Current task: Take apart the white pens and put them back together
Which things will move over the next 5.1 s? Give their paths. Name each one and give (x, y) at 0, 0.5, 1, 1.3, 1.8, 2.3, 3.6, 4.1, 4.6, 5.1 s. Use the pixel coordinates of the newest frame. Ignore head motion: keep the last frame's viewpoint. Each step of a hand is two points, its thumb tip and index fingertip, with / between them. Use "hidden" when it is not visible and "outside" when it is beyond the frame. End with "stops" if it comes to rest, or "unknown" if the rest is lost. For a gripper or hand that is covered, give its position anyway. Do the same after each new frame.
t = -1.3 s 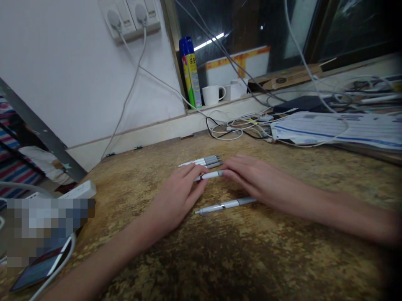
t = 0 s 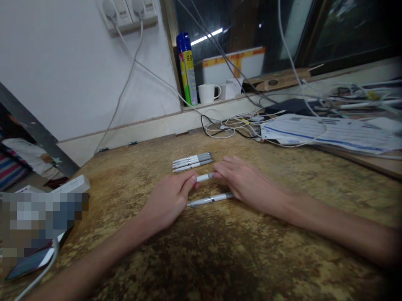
white pen (barrel): (202, 178) (203, 175) (200, 176) (201, 178) (197, 184) (197, 187) (193, 176) (191, 179) (171, 175) (172, 178)
grey pen grip section: (212, 176) (213, 173) (214, 173) (211, 177) (214, 179) (216, 182) (219, 171) (221, 172) (231, 161) (229, 170)
black ink refill: hidden hidden hidden hidden hidden hidden (203, 174) (200, 177) (200, 166) (202, 168)
left hand: (195, 178)/(196, 193) (196, 176)/(195, 187) (196, 178)/(195, 189) (197, 181)/(197, 188) (192, 189)/(196, 187) (191, 192)/(197, 190) (181, 187)/(198, 176) (185, 190)/(200, 174) (174, 180)/(177, 168) (175, 183)/(178, 173)
right hand: (215, 176)/(219, 185) (217, 173)/(214, 175) (215, 177)/(211, 176) (214, 176)/(209, 180) (209, 185)/(205, 182) (206, 188)/(203, 185) (214, 170)/(212, 175) (211, 176)/(213, 184) (221, 161)/(221, 167) (223, 160)/(223, 171)

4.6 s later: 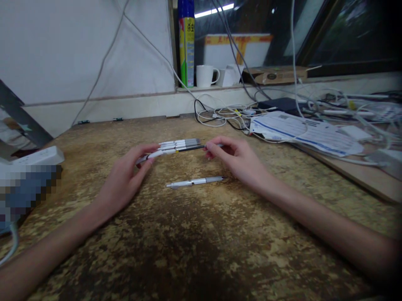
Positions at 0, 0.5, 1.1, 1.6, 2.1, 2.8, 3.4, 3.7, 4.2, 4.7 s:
white pen (barrel): (153, 156) (153, 158) (156, 159) (155, 159) (157, 161) (159, 161) (158, 161) (158, 161) stops
grey pen grip section: (215, 148) (211, 156) (214, 151) (222, 141) (220, 143) (222, 141) (223, 143) (219, 149) (219, 145) (223, 142)
black ink refill: (183, 149) (185, 152) (190, 142) (188, 140) (190, 141) (190, 142) (190, 141) (191, 140) (188, 142) (186, 147)
left hand: (155, 161)/(160, 150) (156, 164)/(160, 155) (155, 166)/(162, 157) (157, 166)/(163, 157) (158, 168)/(164, 160) (159, 169)/(165, 159) (159, 168)/(164, 159) (158, 167)/(164, 159) stops
right hand: (205, 146)/(204, 152) (207, 146)/(206, 157) (210, 140)/(208, 152) (211, 138)/(210, 145) (211, 139)/(210, 149) (211, 141)/(210, 147) (211, 139)/(210, 148) (214, 133)/(211, 148) (209, 140)/(209, 149) (209, 144)/(206, 143)

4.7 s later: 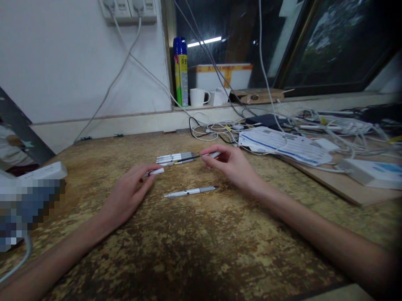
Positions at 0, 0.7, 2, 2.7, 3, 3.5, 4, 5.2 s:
grey pen grip section: (214, 156) (213, 155) (220, 153) (215, 158) (213, 161) (213, 161) (219, 168) (215, 159)
black ink refill: (182, 161) (181, 157) (189, 154) (186, 159) (185, 162) (184, 161) (191, 164) (183, 163)
right hand: (202, 158)/(200, 157) (201, 155)/(201, 160) (207, 153)/(206, 156) (205, 155)/(205, 162) (204, 156)/(204, 165) (203, 155)/(204, 165) (209, 147)/(213, 168) (202, 160)/(201, 160)

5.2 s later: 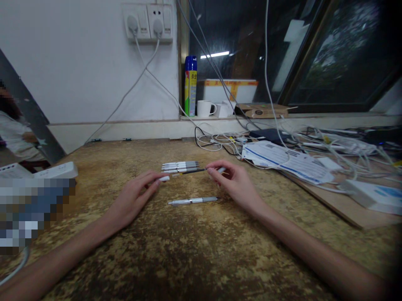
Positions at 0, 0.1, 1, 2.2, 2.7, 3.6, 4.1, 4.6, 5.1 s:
white pen (barrel): (163, 179) (163, 179) (166, 186) (164, 185) (166, 184) (179, 194) (179, 196) (187, 183) (182, 187)
grey pen grip section: (220, 171) (220, 171) (210, 181) (208, 174) (212, 171) (204, 190) (203, 192) (207, 182) (199, 186)
black ink refill: (188, 171) (189, 172) (184, 183) (183, 180) (186, 178) (193, 191) hidden hidden hidden
left hand: (162, 183)/(170, 177) (162, 184)/(169, 178) (167, 190)/(175, 181) (169, 189)/(173, 182) (172, 185)/(176, 178) (181, 197)/(188, 191) (182, 200)/(189, 195) (191, 185)/(195, 180) (184, 190)/(184, 185)
right hand: (208, 170)/(206, 170) (207, 170)/(205, 170) (197, 181)/(195, 184) (205, 174)/(201, 172) (210, 171)/(204, 170) (198, 193)/(193, 191) (195, 196)/(192, 192) (200, 176)/(196, 180) (201, 180)/(196, 178)

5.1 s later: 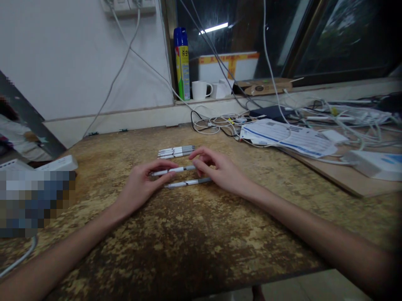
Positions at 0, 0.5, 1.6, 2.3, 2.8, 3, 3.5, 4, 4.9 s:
white pen (barrel): (175, 171) (174, 173) (175, 171) (175, 172) (175, 173) (176, 171) (165, 160) (190, 151) (209, 150)
grey pen grip section: (192, 168) (190, 171) (192, 169) (189, 171) (190, 171) (190, 169) (162, 177) (182, 160) (199, 164)
left hand: (177, 173)/(178, 168) (178, 173)/(180, 170) (177, 174)/(179, 170) (178, 175)/(180, 171) (177, 174)/(181, 171) (178, 172)/(181, 170) (173, 149)/(178, 154) (166, 156)/(174, 162) (163, 158)/(172, 166)
right hand: (193, 162)/(189, 161) (193, 168)/(189, 168) (194, 163)/(202, 178) (190, 168)/(196, 177) (189, 167)/(197, 181) (191, 163)/(202, 179) (184, 151)/(179, 146) (200, 129)/(199, 134) (226, 115)/(222, 139)

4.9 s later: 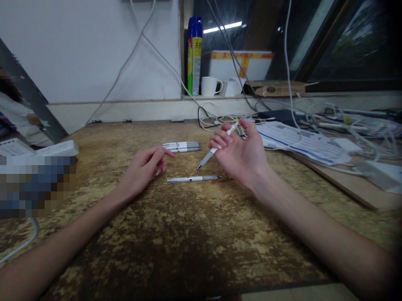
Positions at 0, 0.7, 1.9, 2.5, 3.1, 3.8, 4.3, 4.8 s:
white pen (barrel): (218, 145) (218, 145) (219, 144) (182, 165) (191, 169) (190, 176) stops
grey pen grip section: (206, 159) (206, 158) (206, 158) (206, 164) (207, 170) (206, 175) stops
left hand: (169, 150)/(176, 159) (170, 152)/(176, 161) (172, 154)/(178, 163) (185, 168)/(184, 155) (178, 166)/(176, 169) (183, 181)/(183, 178) (175, 164)/(177, 172) (170, 160)/(173, 151)
right hand: (242, 109)/(233, 134) (241, 110)/(232, 131) (239, 113)/(234, 126) (185, 167)/(184, 167) (206, 172)/(205, 173) (207, 163)/(200, 160) (195, 151)/(192, 151) (195, 156)/(195, 158)

